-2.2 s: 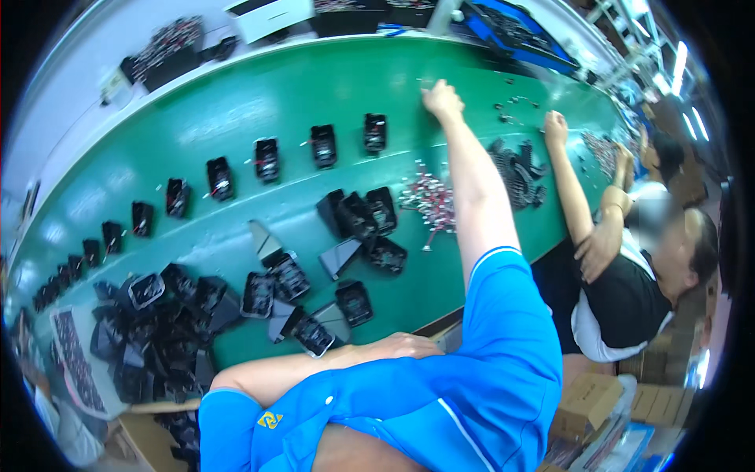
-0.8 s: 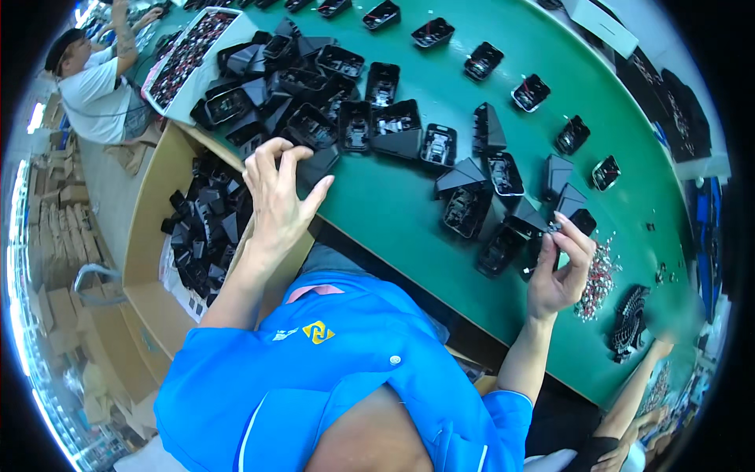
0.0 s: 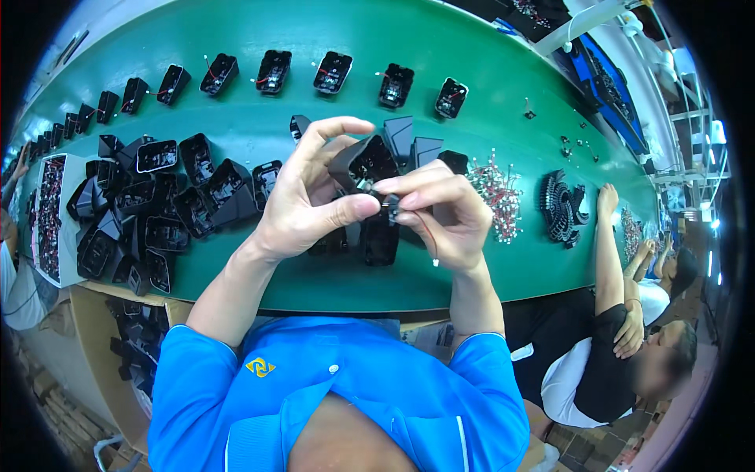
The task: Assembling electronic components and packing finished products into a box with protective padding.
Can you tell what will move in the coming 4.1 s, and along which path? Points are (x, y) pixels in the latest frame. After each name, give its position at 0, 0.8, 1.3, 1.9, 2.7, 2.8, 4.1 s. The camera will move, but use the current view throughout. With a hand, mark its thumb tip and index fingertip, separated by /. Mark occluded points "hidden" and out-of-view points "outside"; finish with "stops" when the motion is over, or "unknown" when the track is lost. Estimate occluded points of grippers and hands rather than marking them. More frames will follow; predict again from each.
black plastic housing: (363, 163) (359, 168) (398, 210) (482, 98) (483, 111) (466, 105) (466, 105)
black plastic housing: (300, 127) (300, 127) (300, 127) (300, 127) (301, 121) (287, 110) (330, 143)
small wired electronic component: (387, 203) (374, 212) hidden hidden hidden hidden hidden
small wired electronic component: hidden hidden hidden (546, 118) (546, 118) (546, 118) (305, 229)
left hand: (376, 188)/(381, 142) (368, 182)/(367, 145) (386, 238)/(388, 180) (338, 136)/(353, 101) (292, 122)/(304, 102) (292, 112)/(303, 91) (307, 134)/(328, 99)
right hand: (391, 220)/(400, 211) (365, 210)/(369, 202) (374, 217)/(392, 200) (461, 127)/(468, 112) (492, 121)/(494, 106) (501, 112)/(504, 98) (319, 232)/(314, 224)

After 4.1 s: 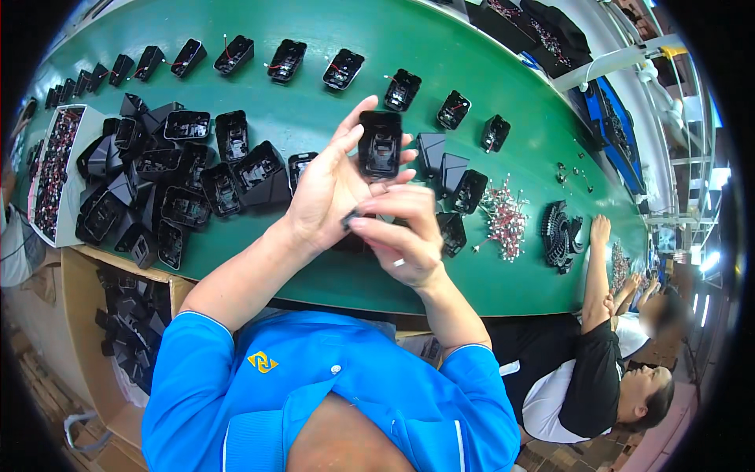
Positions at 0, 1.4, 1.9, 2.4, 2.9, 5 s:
black plastic housing: (380, 144) (433, 177) (443, 198) (526, 135) (517, 146) (497, 130)
left hand: (359, 131)/(380, 102) (419, 208)/(421, 147) (420, 220)/(435, 173) (354, 170)/(365, 138) (321, 165)/(322, 152) unknown
right hand: (357, 226)/(357, 218) (415, 197)/(422, 192) (426, 206)/(434, 197) (499, 151)/(516, 146) (504, 162)/(515, 137) unknown

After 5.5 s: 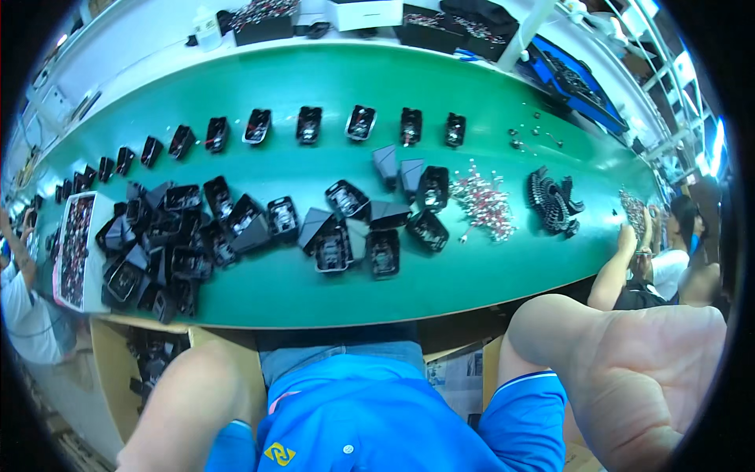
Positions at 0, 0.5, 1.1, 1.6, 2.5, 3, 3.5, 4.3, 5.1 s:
black plastic housing: (386, 165) (386, 165) (386, 165) (386, 165) (348, 155) (376, 170) (394, 182) (389, 167) (472, 137)
small wired electronic component: (517, 144) (517, 144) (512, 150) (527, 126) (465, 139) (373, 186) hidden hidden hidden
right hand: (628, 406)/(674, 410) (658, 298)/(678, 301) (515, 155)/(513, 144) (518, 131)/(526, 121) (467, 157)/(477, 147) (380, 194)/(380, 185) (385, 201)/(391, 189) (389, 192)/(400, 175) (479, 148)/(483, 138)

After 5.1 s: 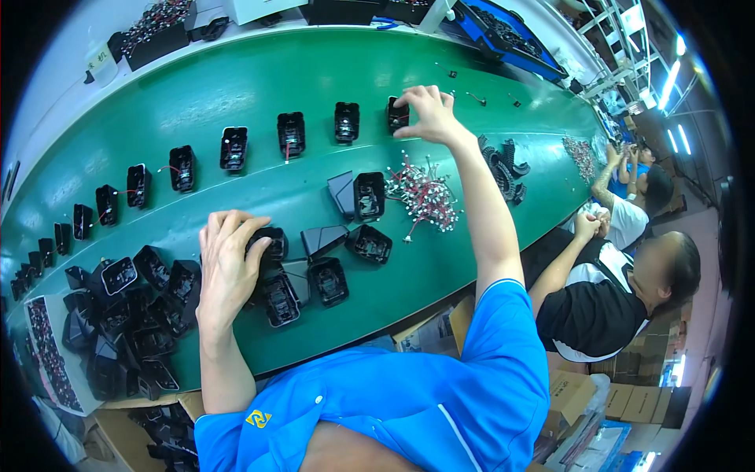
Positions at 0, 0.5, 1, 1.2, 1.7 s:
black plastic housing: (269, 244) (224, 210) (242, 212) (250, 212) (288, 210)
small wired electronic component: (427, 111) (422, 109) (435, 107) (372, 122) (311, 225)
left hand: (266, 241)/(265, 223) (215, 211)/(212, 191) (216, 210)/(243, 172) (225, 204)/(243, 163) (286, 228)/(269, 173)
right hand: (407, 124)/(410, 111) (425, 118)/(427, 112) (436, 111)/(436, 108) (376, 136)/(381, 130) (307, 231)/(301, 225)

